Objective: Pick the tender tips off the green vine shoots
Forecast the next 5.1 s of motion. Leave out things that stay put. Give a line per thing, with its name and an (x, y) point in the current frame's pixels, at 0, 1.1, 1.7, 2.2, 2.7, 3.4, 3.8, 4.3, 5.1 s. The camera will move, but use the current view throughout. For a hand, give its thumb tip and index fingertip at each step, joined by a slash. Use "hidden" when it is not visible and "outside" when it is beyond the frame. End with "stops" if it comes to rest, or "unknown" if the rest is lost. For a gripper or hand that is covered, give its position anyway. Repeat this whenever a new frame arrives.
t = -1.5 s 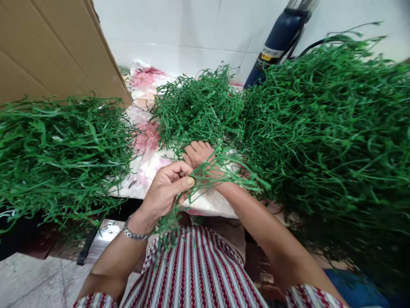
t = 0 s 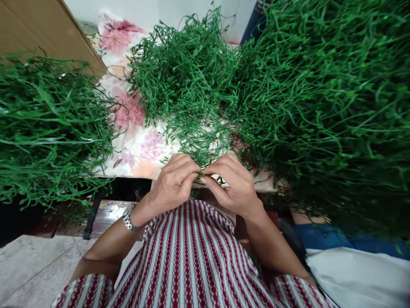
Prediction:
small bunch of green vine shoots: (199, 177) (196, 170) (204, 184) (202, 174) (202, 170) (205, 174) (204, 173) (198, 177) (194, 169)
left hand: (193, 173)/(201, 175) (202, 161)/(201, 167) (203, 179)/(201, 186) (206, 166)/(204, 170) (202, 171)/(217, 169) (203, 168)/(207, 169) (191, 178)/(191, 189) (200, 166)/(202, 173) (196, 164)/(197, 160)
right hand: (204, 179)/(203, 175) (209, 158)/(207, 163) (211, 182)/(214, 189) (209, 168)/(203, 160) (204, 169)/(200, 169) (205, 171)/(205, 169) (208, 181)/(218, 189) (233, 164)/(231, 171) (198, 167)/(198, 164)

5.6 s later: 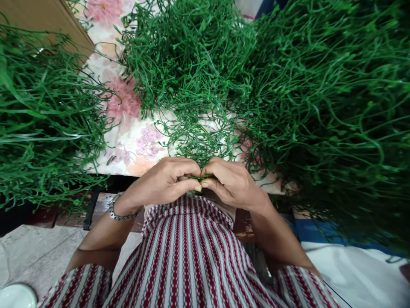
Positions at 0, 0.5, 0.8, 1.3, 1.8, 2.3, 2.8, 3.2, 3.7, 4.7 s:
small bunch of green vine shoots: (195, 180) (191, 192) (192, 177) (199, 175) (196, 195) (185, 170) (150, 188) (169, 152) (175, 176) (195, 180)
handful of green shoot tips: hidden hidden (214, 169) (226, 165) (240, 159) (257, 152) (266, 156) (274, 159) (284, 163) hidden
left hand: (201, 183)/(195, 184) (197, 190)/(178, 198) (196, 170)/(192, 176) (187, 180)/(186, 192) (183, 197)/(172, 210) (189, 154)/(190, 158) (144, 160)/(147, 166) (170, 130)/(165, 133) (189, 156)/(187, 158) (206, 178)/(190, 186)
right hand: (201, 183)/(207, 181) (206, 192)/(210, 195) (208, 173)/(205, 169) (207, 179)/(209, 189) (214, 204)/(217, 211) (253, 156)/(242, 163) (178, 150)/(178, 154) (203, 137)/(204, 147) (268, 163)/(262, 167) (197, 182)/(208, 185)

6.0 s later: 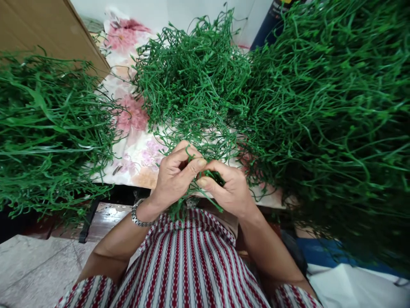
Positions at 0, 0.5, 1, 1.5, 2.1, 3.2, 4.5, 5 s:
small bunch of green vine shoots: (190, 187) (188, 185) (185, 189) (190, 184) (197, 190) (194, 229) (185, 199) (195, 182)
handful of green shoot tips: (213, 177) (233, 176) (243, 178) (238, 205) (207, 188) (210, 222) (232, 184) (217, 179)
left hand: (205, 159)/(204, 170) (172, 169)/(173, 162) (188, 186)/(188, 186) (194, 182)/(192, 185) (197, 190)/(195, 200) (200, 226)/(195, 238) (194, 176)/(192, 183) (200, 171)/(202, 176)
right hand: (197, 177)/(201, 177) (223, 172)/(219, 172) (225, 176)/(221, 169) (214, 193)/(211, 187) (200, 194)/(205, 193) (202, 231)/(215, 233) (220, 186)/(222, 193) (200, 182)/(204, 182)

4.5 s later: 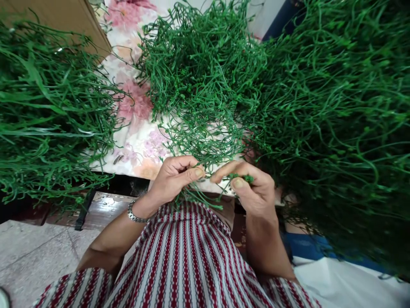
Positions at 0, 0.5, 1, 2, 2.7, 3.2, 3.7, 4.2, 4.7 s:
small bunch of green vine shoots: (192, 192) (202, 176) (201, 178) (196, 184) (195, 198) (185, 203) (186, 211) (189, 199) (188, 186)
handful of green shoot tips: (243, 180) (226, 174) (222, 176) (215, 179) (212, 198) (214, 190) (212, 199) (221, 183) (251, 169)
left hand: (203, 170)/(200, 177) (208, 165)/(209, 171) (206, 161)/(202, 167) (205, 176)/(200, 177) (199, 192)/(190, 204) (205, 195)/(193, 204) (207, 202)/(181, 205) (198, 176)/(183, 186) (200, 158)/(195, 169)
right hand: (230, 182)/(231, 188) (209, 176)/(212, 177) unknown

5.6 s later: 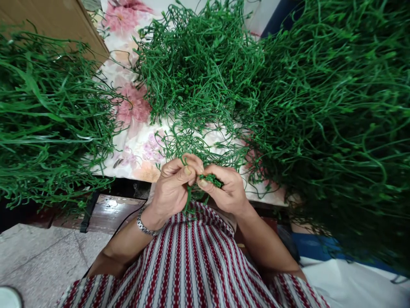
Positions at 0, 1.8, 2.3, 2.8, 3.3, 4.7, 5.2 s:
small bunch of green vine shoots: (190, 190) hidden (169, 209) (205, 203) (209, 206) (207, 203) (201, 209)
handful of green shoot tips: (212, 180) hidden (250, 189) (228, 192) (243, 197) (233, 188) (227, 189)
right hand: (198, 181)/(200, 184) (207, 157)/(196, 153) (226, 190)/(217, 173) (210, 193)/(216, 197) (224, 193)/(228, 196) (214, 189)/(216, 190) (209, 189)/(210, 189)

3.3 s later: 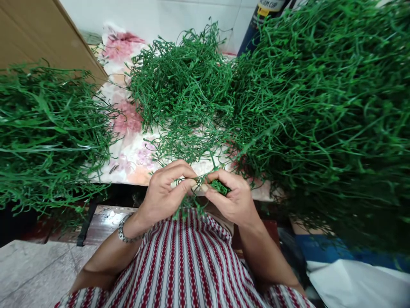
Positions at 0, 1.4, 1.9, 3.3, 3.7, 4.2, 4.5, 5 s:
small bunch of green vine shoots: (190, 195) (189, 194) (185, 200) (186, 210) (179, 217) (171, 199) (176, 203) (183, 207)
handful of green shoot tips: (219, 187) (212, 179) (207, 181) (198, 189) (194, 197) (233, 166) (197, 183) (197, 189)
left hand: (197, 182)/(200, 184) (184, 175)/(184, 175) (191, 183)/(189, 184) (185, 185)/(184, 191) (177, 192)/(177, 202) (175, 180)/(174, 184) (183, 180)/(183, 182) (186, 190)/(185, 182)
right hand: (203, 184)/(207, 187) (196, 182)/(198, 183) (191, 182)/(194, 183) (194, 191)/(194, 195) (193, 196)/(194, 204) (219, 167)/(216, 170) (182, 188)/(181, 181) (186, 192)/(184, 192)

